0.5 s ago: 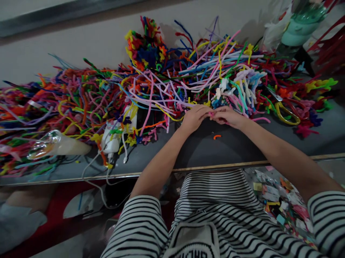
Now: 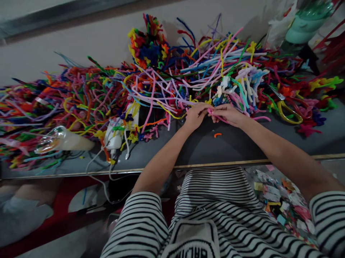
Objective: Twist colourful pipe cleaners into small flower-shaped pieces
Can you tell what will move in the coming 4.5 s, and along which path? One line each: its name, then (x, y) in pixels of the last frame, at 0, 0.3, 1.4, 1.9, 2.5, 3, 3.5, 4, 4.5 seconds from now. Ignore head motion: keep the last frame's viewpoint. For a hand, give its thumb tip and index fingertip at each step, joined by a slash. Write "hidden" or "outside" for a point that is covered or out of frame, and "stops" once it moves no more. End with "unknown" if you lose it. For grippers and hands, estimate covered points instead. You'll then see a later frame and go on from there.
left hand: (209, 108)/(213, 108) (207, 108)/(212, 106) (210, 108)/(206, 114) (210, 109)/(209, 112) (206, 107)/(210, 103) (205, 113)/(209, 112) (210, 108)/(207, 116) (211, 106)/(208, 110) (212, 107)/(209, 112)

